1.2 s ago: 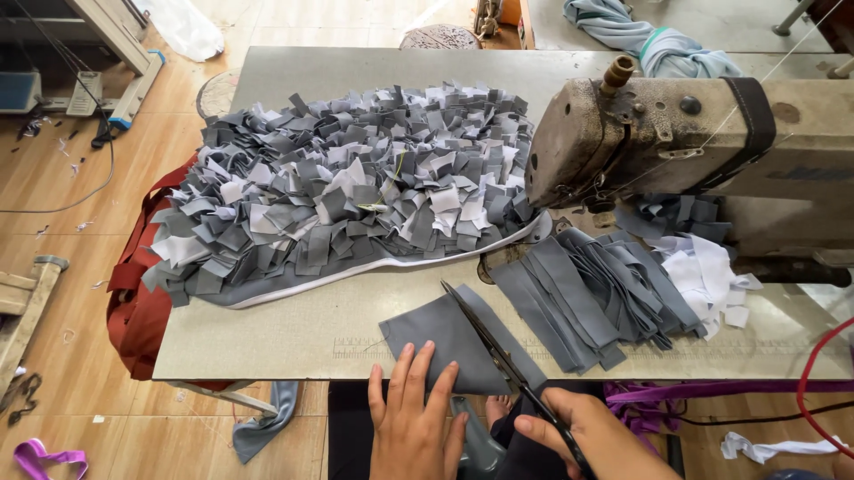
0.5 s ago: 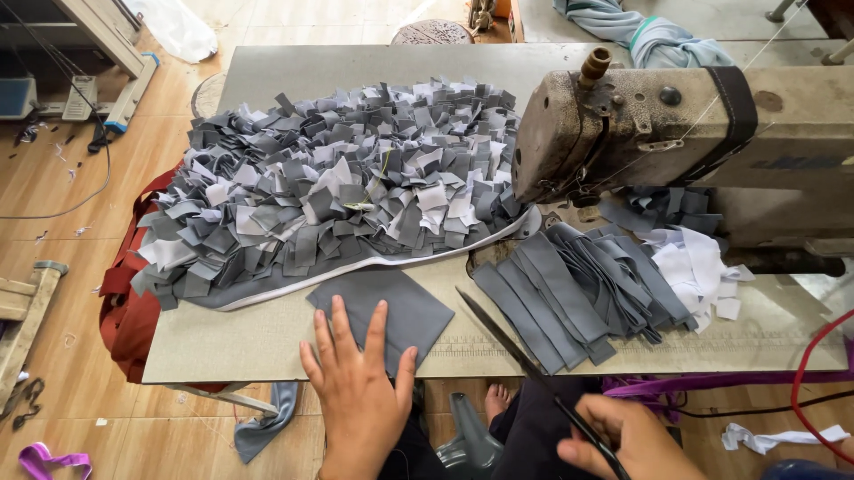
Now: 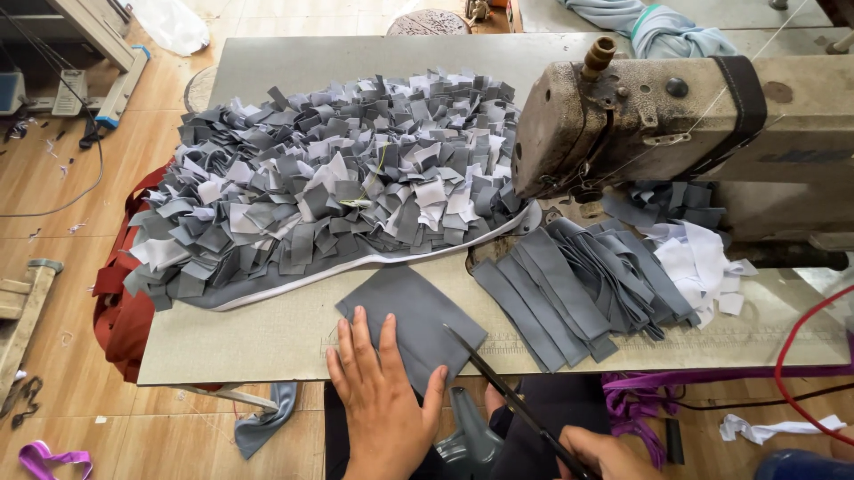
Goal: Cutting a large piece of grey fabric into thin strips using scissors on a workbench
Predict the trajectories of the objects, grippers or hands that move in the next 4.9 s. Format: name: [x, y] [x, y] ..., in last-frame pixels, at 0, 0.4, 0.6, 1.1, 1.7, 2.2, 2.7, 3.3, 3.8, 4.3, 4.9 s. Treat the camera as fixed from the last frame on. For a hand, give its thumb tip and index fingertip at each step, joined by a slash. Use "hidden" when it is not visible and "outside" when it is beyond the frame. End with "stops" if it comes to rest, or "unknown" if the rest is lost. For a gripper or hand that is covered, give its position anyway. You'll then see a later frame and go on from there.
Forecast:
black scissors: [528, 419] [535, 415] [535, 416] [527, 405] [506, 376] [505, 372] [508, 366] [532, 392] [533, 408] [525, 403] [523, 395]
grey fabric piece: [411, 327] [416, 326] [420, 327] [433, 330] [446, 337] [454, 339] [443, 337] [384, 310] [411, 316] [429, 323] [441, 326]
left hand: [441, 368]/[389, 318] [433, 367]/[390, 319] [436, 371]/[393, 322] [444, 381]/[411, 332] [450, 393]/[433, 350] [456, 399]/[439, 354] [458, 406]/[443, 366] [411, 358]/[386, 317] [433, 368]/[416, 343] [456, 398]/[453, 372] [456, 395]/[448, 367]
right hand: outside/[567, 476] [548, 471]/[575, 470] [553, 473]/[595, 472] [526, 451]/[542, 457] [513, 435]/[512, 433] [511, 422]/[524, 435] [510, 412]/[526, 424] [559, 453]/[557, 451] [547, 463]/[574, 463] [534, 457]/[561, 456] [532, 443]/[553, 448]

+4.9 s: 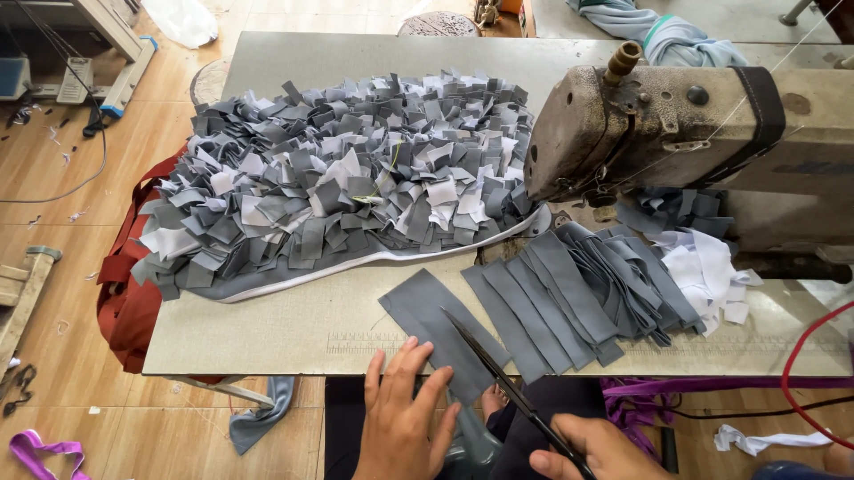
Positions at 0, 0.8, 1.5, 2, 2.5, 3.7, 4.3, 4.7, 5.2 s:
black scissors: [523, 405] [507, 381] [507, 361] [523, 408] [528, 412] [512, 394] [500, 374] [485, 362] [492, 361]
grey fabric piece: [443, 333] [447, 347] [410, 326] [402, 314] [407, 317] [430, 327] [431, 334] stops
left hand: [456, 403]/[449, 375] [468, 410]/[461, 387] [443, 386]/[426, 344] [437, 386]/[428, 351] [441, 391]/[432, 352] [454, 406]/[452, 368] [458, 414]/[457, 378] stops
right hand: [531, 455]/[552, 460] [499, 428]/[488, 425] [515, 405]/[550, 418] [546, 474]/[555, 467] [540, 466]/[572, 466] [514, 436]/[529, 441] [494, 414]/[511, 417] [479, 397]/[504, 410] [491, 396]/[526, 401]

